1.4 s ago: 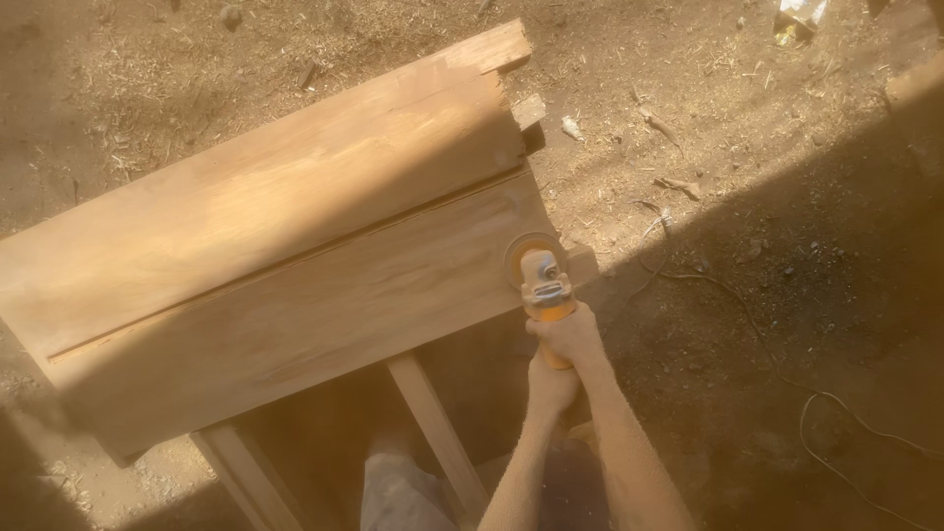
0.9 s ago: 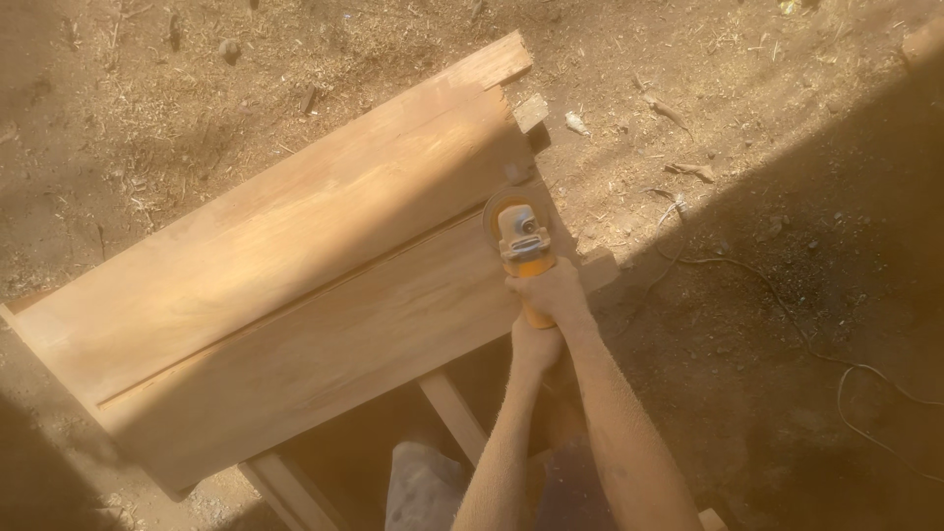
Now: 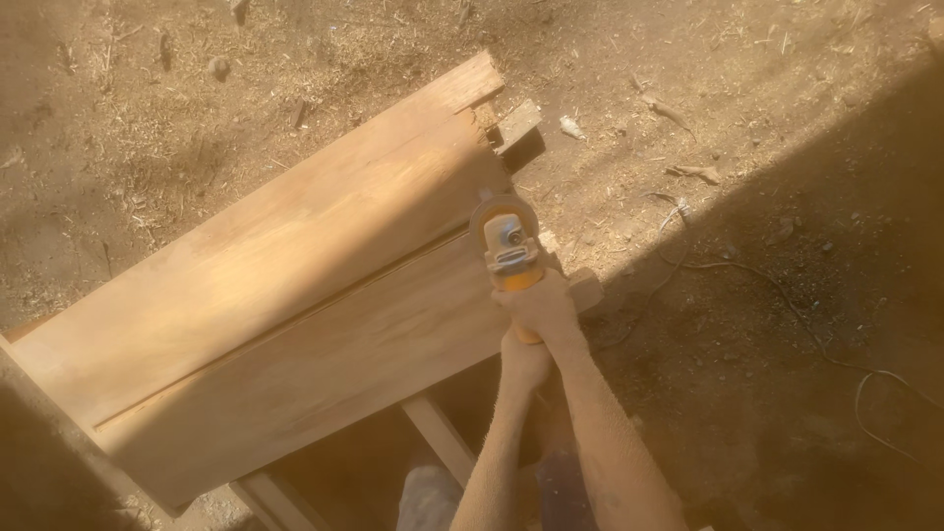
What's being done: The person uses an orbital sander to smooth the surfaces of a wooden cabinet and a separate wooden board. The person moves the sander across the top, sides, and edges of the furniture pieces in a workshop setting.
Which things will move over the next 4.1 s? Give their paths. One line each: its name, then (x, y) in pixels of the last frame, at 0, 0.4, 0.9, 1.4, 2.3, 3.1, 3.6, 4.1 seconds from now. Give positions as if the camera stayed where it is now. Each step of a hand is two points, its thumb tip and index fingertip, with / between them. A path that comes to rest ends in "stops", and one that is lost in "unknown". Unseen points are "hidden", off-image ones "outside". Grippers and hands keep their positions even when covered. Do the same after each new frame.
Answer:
orange and gray power sander: (513, 258) (509, 265) (505, 278) (503, 272) (524, 281) (537, 265) (532, 265) (489, 291)
left hand: (558, 322)/(540, 306) (557, 328)/(541, 315) (556, 335)/(540, 320) (554, 331)/(541, 320) (571, 338)/(556, 324) (558, 334)/(545, 317) (538, 331)/(527, 319) (517, 356)/(509, 339)
right hand: (492, 290)/(515, 275) (490, 300)/(514, 287) (487, 311)/(516, 287) (485, 304)/(511, 285) (510, 312)/(528, 297) (512, 299)/(529, 296) (502, 293)/(512, 287) (468, 323)/(488, 316)

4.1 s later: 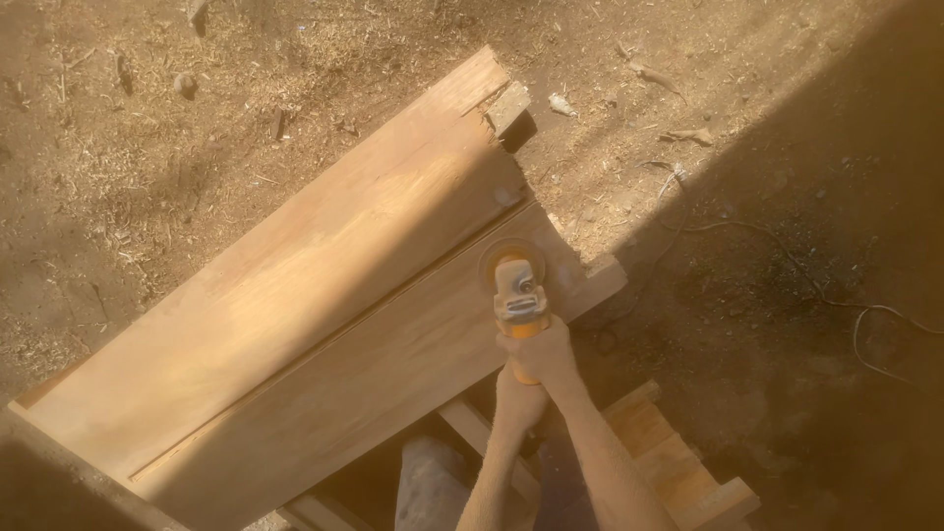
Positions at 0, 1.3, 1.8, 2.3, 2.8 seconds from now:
orange and gray power sander: (519, 304) (533, 276) (538, 276) (547, 290) (552, 297)
left hand: (558, 369)/(546, 350) (586, 332)/(567, 322) (596, 333)/(575, 321) (599, 347)/(583, 337) (604, 356)/(587, 346)
right hand: (502, 339)/(519, 328) (519, 314)/(538, 293) (529, 313)/(551, 277) (532, 326)/(555, 301) (538, 336)/(556, 314)

